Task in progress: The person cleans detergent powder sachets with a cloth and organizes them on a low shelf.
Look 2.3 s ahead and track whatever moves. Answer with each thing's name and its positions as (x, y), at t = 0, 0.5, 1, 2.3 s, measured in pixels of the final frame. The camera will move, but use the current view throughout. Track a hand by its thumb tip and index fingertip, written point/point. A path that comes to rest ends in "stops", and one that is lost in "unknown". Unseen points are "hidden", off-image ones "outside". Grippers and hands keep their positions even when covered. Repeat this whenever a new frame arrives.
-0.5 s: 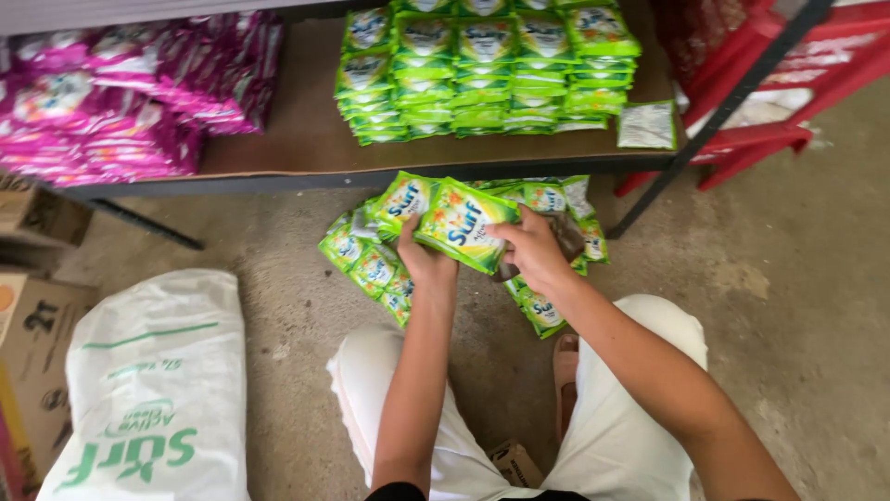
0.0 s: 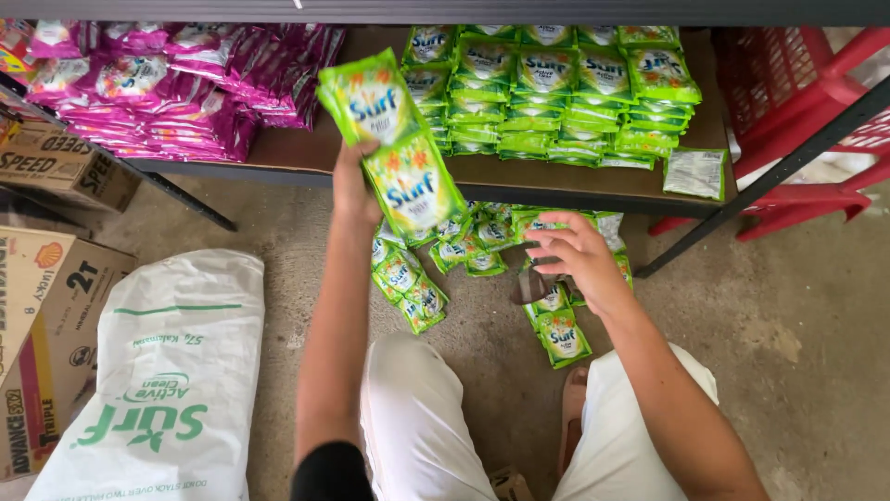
bundle of green Surf detergent sachets: (394, 145) (402, 81) (416, 89) (432, 100)
left hand: (374, 144)/(370, 117) (369, 10)/(390, 12) (391, 31)/(404, 33) (445, 59)/(446, 51)
right hand: (548, 239)/(542, 218) (555, 252)/(553, 226) (543, 263)/(547, 235) (532, 284)/(534, 258)

